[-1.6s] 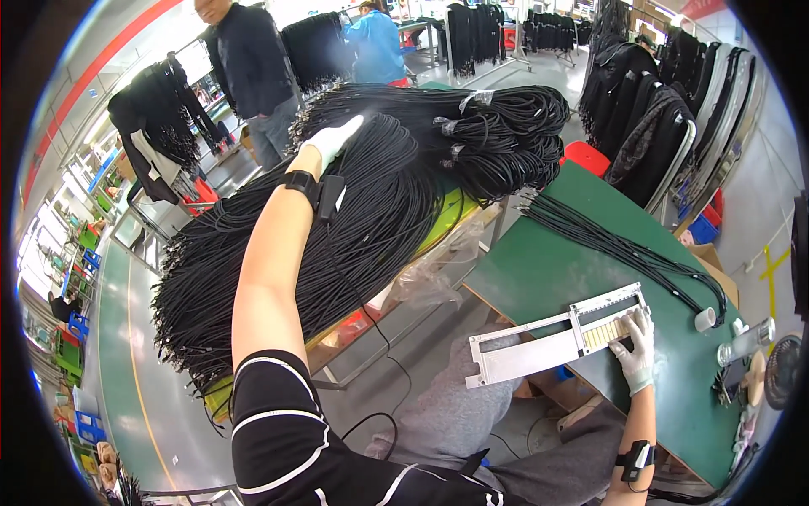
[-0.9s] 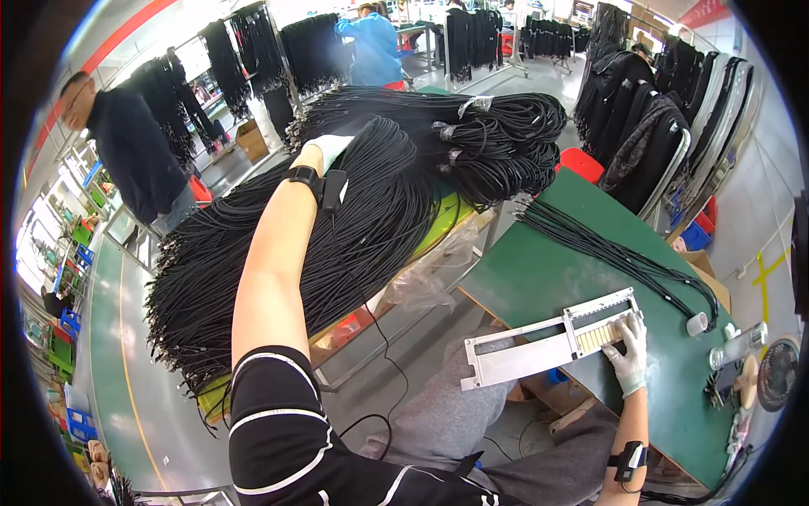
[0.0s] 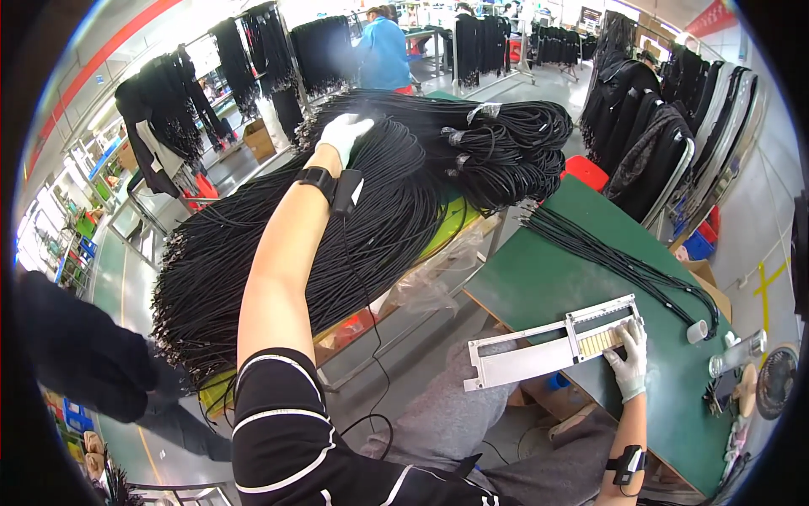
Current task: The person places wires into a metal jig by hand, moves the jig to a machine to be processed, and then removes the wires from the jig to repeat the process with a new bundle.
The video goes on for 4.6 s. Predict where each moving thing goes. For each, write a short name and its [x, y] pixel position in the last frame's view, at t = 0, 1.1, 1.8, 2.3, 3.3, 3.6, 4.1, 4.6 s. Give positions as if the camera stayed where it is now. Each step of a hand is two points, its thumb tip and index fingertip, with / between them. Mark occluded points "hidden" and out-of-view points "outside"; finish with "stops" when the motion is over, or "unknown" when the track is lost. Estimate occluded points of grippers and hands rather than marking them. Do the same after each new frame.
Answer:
looped bundle of black wires: hidden hidden [338, 124] [326, 168] [452, 263] [401, 239] [413, 243] [439, 271]
left hand: [369, 121]/[371, 125] [350, 119]/[354, 116] [353, 114]/[350, 113] [362, 202]/[356, 209] [299, 252]/[306, 246] [204, 199]/[210, 188] [242, 192]/[249, 176] [255, 225]/[264, 213]
right hand: [605, 355]/[620, 328] [609, 354]/[621, 330] [610, 354]/[623, 331] [586, 318]/[572, 299] [680, 336]/[650, 342] [663, 293]/[647, 295] [661, 294]/[648, 296] [696, 293]/[684, 287]

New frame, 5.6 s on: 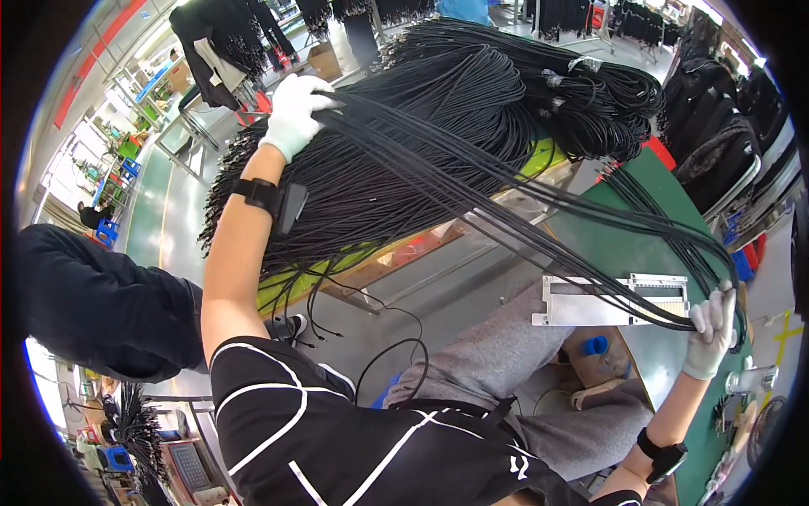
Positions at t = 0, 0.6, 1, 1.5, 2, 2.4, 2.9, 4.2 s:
metal wire jig: [612, 302] [612, 302] [612, 302] [612, 302] [612, 302] [612, 302] [611, 318] [625, 323]
looped bundle of black wires: [525, 205] [612, 284] [685, 350] [702, 423] [673, 385] [666, 386] [678, 387] [682, 379]
left hand: [329, 117]/[340, 102] [482, 151]/[503, 152] [609, 237]/[631, 230] [656, 433]/[653, 450] [640, 288]/[644, 275] [637, 284]/[650, 259] [570, 326]/[581, 305] [628, 309]/[620, 305]
right hand: [734, 294]/[725, 280] [755, 369]/[753, 357] unknown

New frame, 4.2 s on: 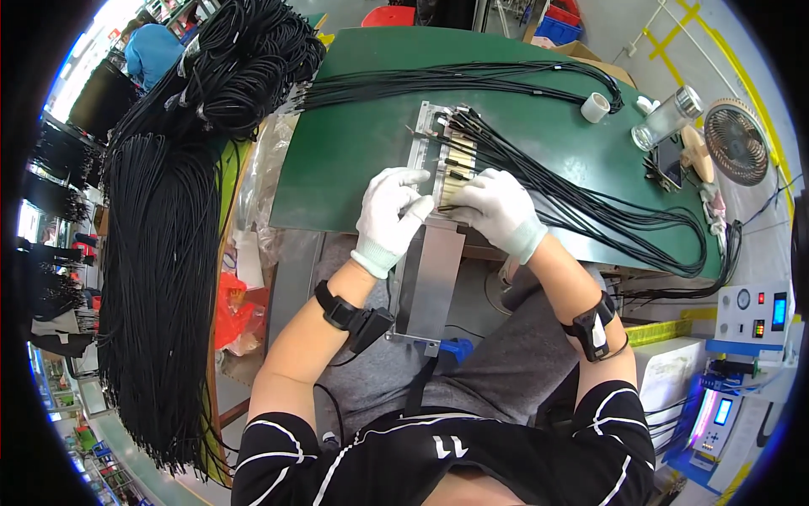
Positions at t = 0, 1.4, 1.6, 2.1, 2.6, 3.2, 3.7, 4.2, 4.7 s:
left hand: [428, 204]/[417, 208] [449, 226]/[445, 202] [435, 206]/[424, 193] [413, 191]/[396, 191] [404, 184]/[403, 182] [450, 214]/[447, 192] [432, 195]/[422, 192] [409, 183]/[404, 180] [404, 178]/[406, 176]
right hand: [452, 218]/[455, 202] [475, 193]/[481, 184] [478, 193]/[486, 181] [468, 202]/[471, 189] [480, 201]/[484, 196] [482, 180]/[488, 174] [449, 200]/[452, 187] [468, 202]/[471, 194] [467, 199]/[474, 197]

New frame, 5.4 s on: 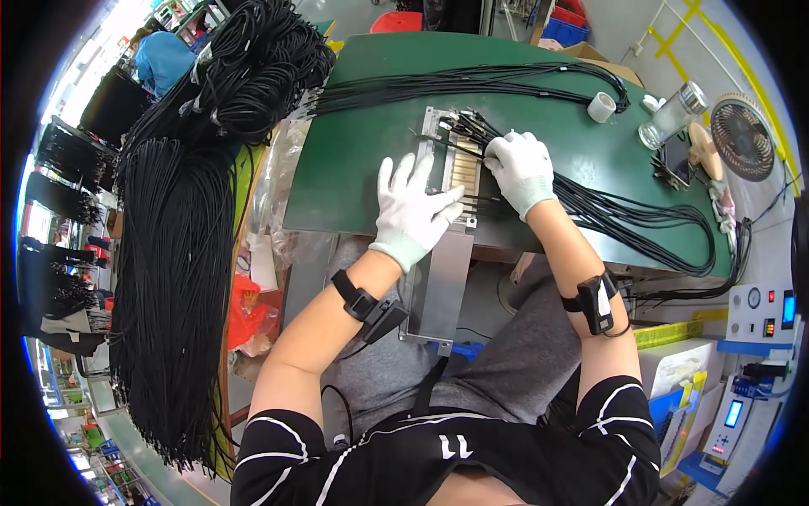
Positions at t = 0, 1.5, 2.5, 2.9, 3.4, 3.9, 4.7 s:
left hand: [458, 209]/[455, 192] [415, 175]/[410, 172] [426, 175]/[417, 174] [430, 178]/[423, 179] [415, 166]/[411, 165] [445, 182]/[440, 168] [438, 168]/[426, 167]
right hand: [488, 161]/[494, 156] [479, 186]/[483, 183] [480, 182]/[483, 172] [478, 187]/[482, 176] [485, 180]/[485, 173] [478, 182]/[481, 175] [495, 173]/[497, 165]

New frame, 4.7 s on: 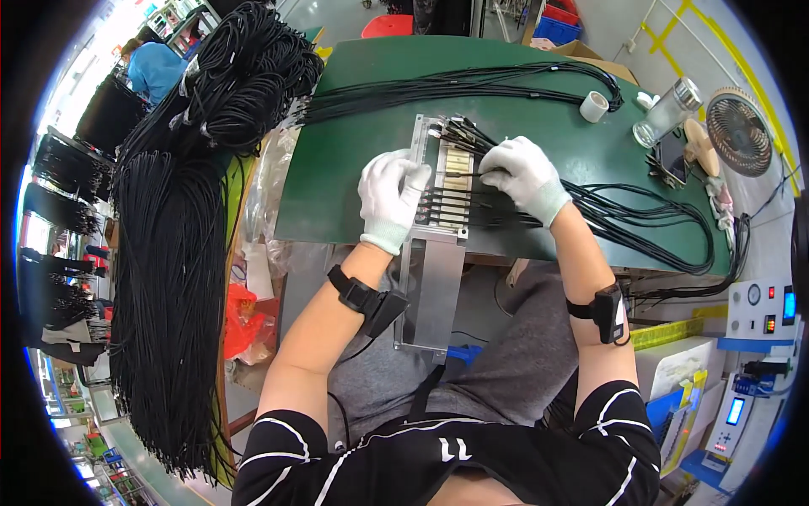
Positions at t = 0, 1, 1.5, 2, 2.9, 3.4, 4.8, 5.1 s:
left hand: [430, 175]/[418, 174] [407, 167]/[401, 167] [407, 168]/[403, 165] [430, 178]/[427, 167] [436, 175]/[424, 177] [437, 180]/[424, 180] [447, 185]/[448, 170] [450, 188]/[445, 173]
right hand: [487, 178]/[489, 170] [472, 181]/[476, 176] [474, 177]/[476, 173] [466, 184]/[472, 181] [456, 184]/[458, 173] [441, 189]/[445, 180] [476, 181]/[482, 178] [483, 167]/[490, 160]

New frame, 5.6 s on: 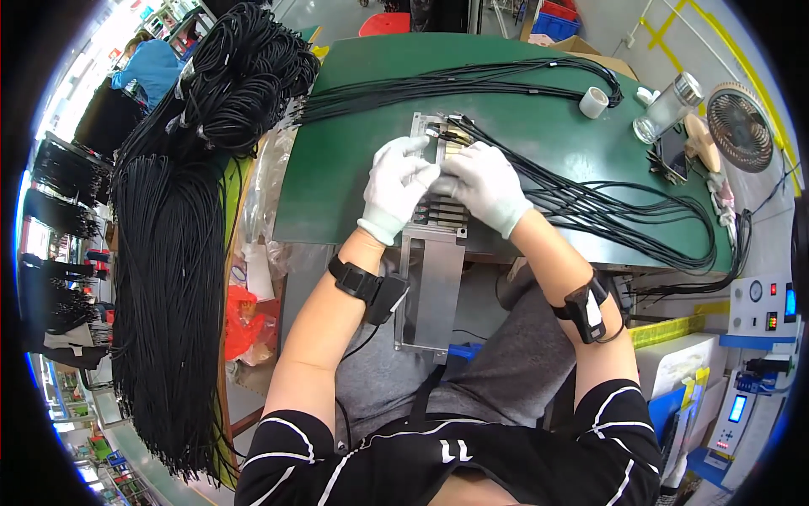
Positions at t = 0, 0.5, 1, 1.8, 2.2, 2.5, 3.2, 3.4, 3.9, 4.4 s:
left hand: [434, 170]/[428, 168] [433, 174]/[429, 171] [416, 160]/[412, 155] [436, 165]/[434, 154] [447, 185]/[449, 171] [446, 197]/[448, 183] [440, 172]/[429, 170] [428, 165]/[418, 167] [414, 159]/[410, 154] [414, 160]/[411, 156]
right hand: [441, 179]/[446, 168] [448, 181]/[451, 176] [474, 171]/[474, 165] [471, 168]/[475, 162] [499, 145]/[507, 143] [491, 159]/[498, 152] [456, 182]/[462, 169] [467, 177]/[472, 167] [479, 173]/[483, 170] [477, 173]/[483, 173]

